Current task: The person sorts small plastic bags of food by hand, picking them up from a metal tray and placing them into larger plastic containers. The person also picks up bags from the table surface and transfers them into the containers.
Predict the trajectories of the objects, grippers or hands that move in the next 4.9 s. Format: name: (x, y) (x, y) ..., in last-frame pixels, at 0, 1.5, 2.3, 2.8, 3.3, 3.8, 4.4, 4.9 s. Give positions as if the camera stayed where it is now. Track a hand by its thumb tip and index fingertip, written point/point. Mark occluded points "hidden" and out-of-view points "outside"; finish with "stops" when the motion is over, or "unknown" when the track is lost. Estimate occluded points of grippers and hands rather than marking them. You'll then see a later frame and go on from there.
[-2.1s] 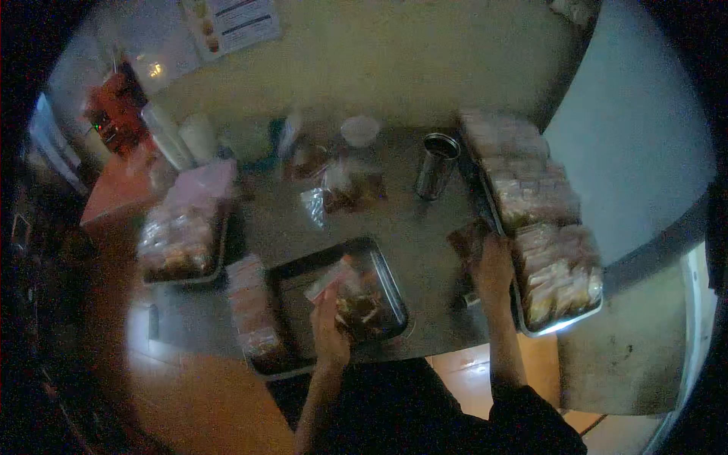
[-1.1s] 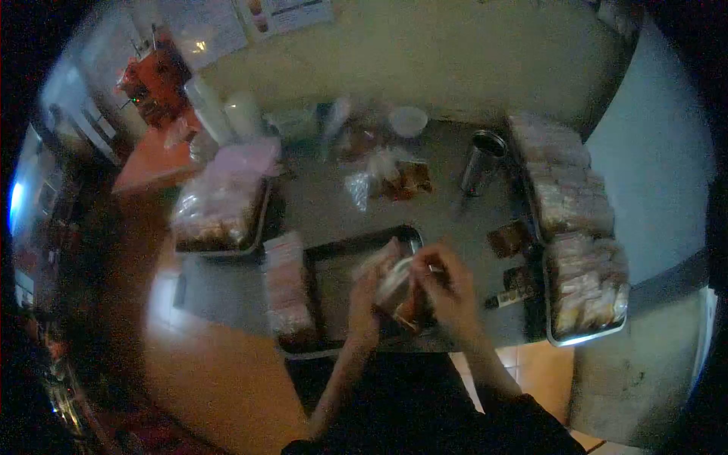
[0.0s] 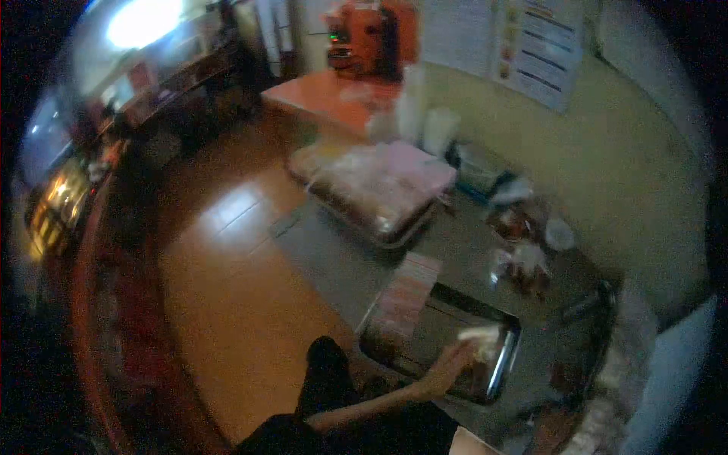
stack of small food bags: (481, 350) (491, 355) (485, 355) (471, 350) (464, 333) (447, 294) (443, 302) (442, 298)
left hand: (471, 341)/(479, 345) (480, 349)/(499, 337) (478, 359)/(487, 342) (466, 338)/(483, 325) (467, 377)/(456, 340) (459, 329)/(442, 310) (455, 343)/(436, 320) (456, 336)/(443, 311)
right hand: (548, 376)/(559, 372) (499, 351)/(518, 328) (492, 342)/(498, 334) (482, 349)/(492, 333) (472, 323)/(475, 324) (457, 280)/(459, 277) (452, 287)/(459, 284) (453, 280)/(457, 278)

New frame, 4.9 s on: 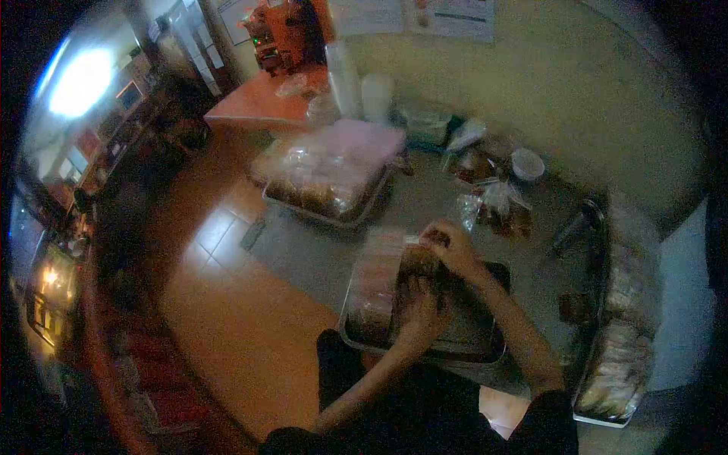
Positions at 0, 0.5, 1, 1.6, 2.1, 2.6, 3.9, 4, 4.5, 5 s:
stack of small food bags: hidden hidden hidden hidden hidden hidden (447, 286) (463, 293) (459, 296) (440, 279)
left hand: (444, 295)/(423, 273) (445, 301)/(422, 272) (446, 295)/(431, 271) (446, 293)/(419, 260) (468, 294)/(454, 266) (473, 293)/(464, 264) (438, 275)/(461, 266) (449, 279)/(472, 263) (454, 294)/(464, 285) (428, 277)/(440, 266)
right hand: (422, 241)/(426, 237) (427, 240)/(430, 236) (402, 177)/(400, 144) (409, 172)/(403, 159) (510, 205)/(518, 193) (477, 261)/(481, 244) (516, 287)/(514, 280) (483, 293)/(480, 284) (474, 284)/(469, 272) (507, 242)/(517, 240)

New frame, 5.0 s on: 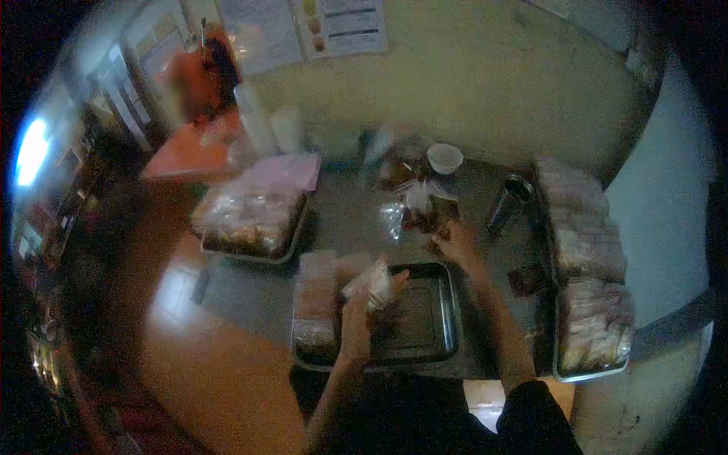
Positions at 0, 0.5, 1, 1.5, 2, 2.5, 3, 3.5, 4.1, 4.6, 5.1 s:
stack of small food bags: (373, 290) (396, 290) (402, 299) (407, 304) (397, 310) (407, 303) (429, 315) (438, 305) (401, 306) (389, 310) (397, 311)
small bag of orange-brown food: (439, 242) (415, 301) hidden hidden hidden hidden hidden hidden hidden hidden hidden
small bag of dark brown food: hidden hidden hidden (524, 279) (484, 304) hidden hidden hidden hidden hidden hidden
small bag of dark brown food: (524, 281) (524, 281) (524, 281) (524, 281) (524, 281) (524, 281) hidden hidden hidden (492, 307) (457, 326)
left hand: (359, 292)/(372, 278) (377, 284)/(394, 272) (389, 294)/(410, 279) (389, 293)/(408, 275) (377, 298)/(400, 289) (391, 296)/(411, 294) (414, 308)/(430, 285) (432, 318)/(440, 290) (387, 302)/(407, 295) (370, 300)/(383, 283) (379, 302)/(391, 290)
right hand: (438, 238)/(448, 233) (415, 278)/(415, 269) (414, 284)/(418, 274) (525, 283)/(537, 279) (492, 314)/(494, 294) (495, 284)/(498, 271) (445, 300)/(443, 290) (436, 304)/(448, 286) (523, 272)/(530, 263) (496, 292)/(495, 280) (461, 305)/(460, 302)

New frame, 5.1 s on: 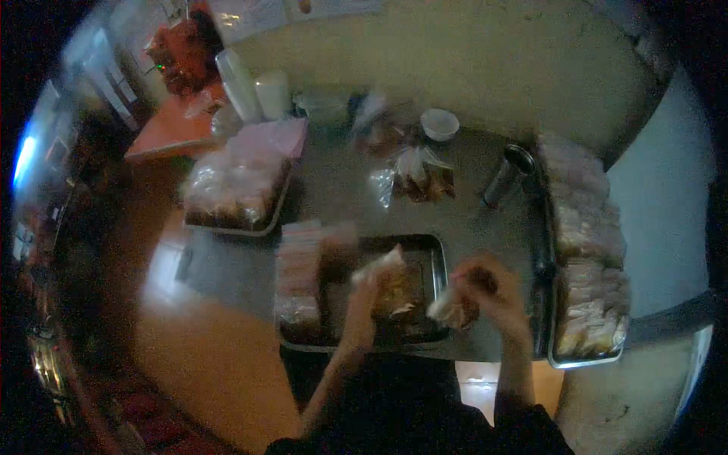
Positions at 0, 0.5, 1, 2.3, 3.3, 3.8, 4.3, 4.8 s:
stack of small food bags: (387, 288) (389, 298) (366, 300) (335, 268) (334, 259) (338, 267) (336, 269) (339, 274)
left hand: (366, 278)/(380, 264) (376, 295)/(396, 271) (366, 298)/(383, 272) (369, 299)/(338, 284) (372, 307)/(358, 284) (374, 298)/(327, 270) (383, 303)/(361, 286) (386, 323)/(375, 299)
right hand: (457, 284)/(456, 280) (397, 276)/(405, 272) (400, 304)/(409, 267) (333, 259)/(341, 242) (329, 252)/(327, 233) (329, 245)/(326, 231) (328, 241)/(331, 228) (374, 148)/(386, 116)

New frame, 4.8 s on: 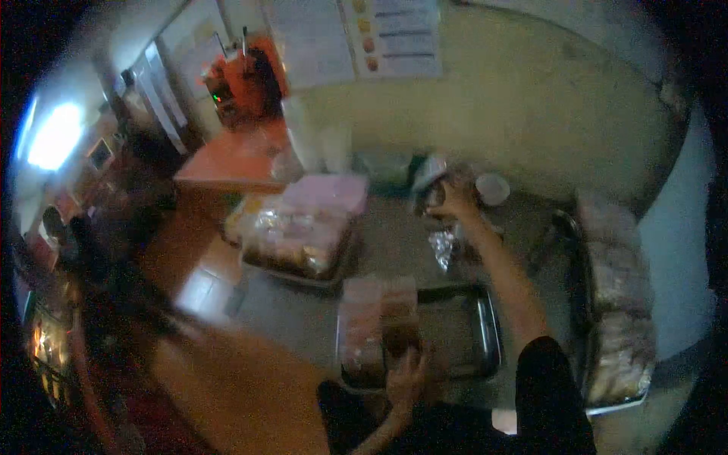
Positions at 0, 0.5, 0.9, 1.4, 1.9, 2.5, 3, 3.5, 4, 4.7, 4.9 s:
stack of small food bags: (400, 328) (355, 329) stops
stack of small food bags: hidden hidden hidden hidden hidden (410, 353) (424, 358) (430, 359) (400, 356) (400, 355) (387, 355)
loose bunch of brown food bags: (446, 191) (445, 209) (491, 266) (503, 282) stops
left hand: (436, 374)/(429, 352) (419, 384)/(412, 371) (402, 379)/(400, 371) (414, 392)/(397, 377) (419, 391)/(397, 366) (393, 344)/(413, 337) (406, 346)/(430, 330) (421, 355)/(433, 341) (377, 353)/(397, 339) (377, 353)/(393, 338) (370, 348)/(394, 335)
right hand: (434, 209)/(445, 179) (437, 216)/(439, 190) (489, 281)/(478, 245) (516, 293)/(515, 266) (517, 290)/(519, 282) (483, 311)/(481, 301) (441, 346)/(440, 340) (433, 347)/(437, 333) (497, 291)/(509, 271) (513, 288)/(515, 278) (509, 285)/(511, 277)

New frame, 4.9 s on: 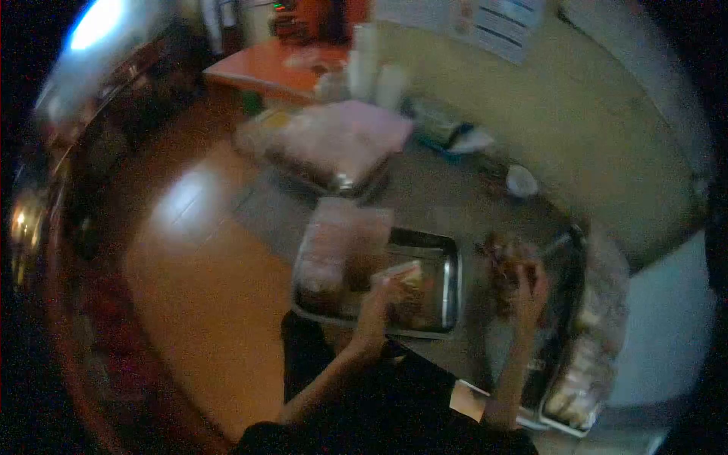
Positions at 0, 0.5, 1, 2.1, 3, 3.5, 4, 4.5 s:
stack of small food bags: (402, 289) (419, 282) (422, 290) (416, 294) (402, 281) (415, 278) (421, 293) (401, 299)
left hand: (390, 276)/(413, 272) (403, 263)/(428, 268) (400, 266)/(424, 265) (415, 286)/(429, 282) (390, 277)/(401, 269) (407, 263)/(425, 259) (409, 278)/(424, 277) (396, 294)/(405, 287)
right hand: (521, 268)/(524, 262) (470, 273)/(471, 264) (429, 273)/(436, 265) (427, 272)/(433, 270) (467, 276)/(473, 269) (491, 288)/(497, 265) (439, 279)/(436, 275) (417, 280)/(428, 266)

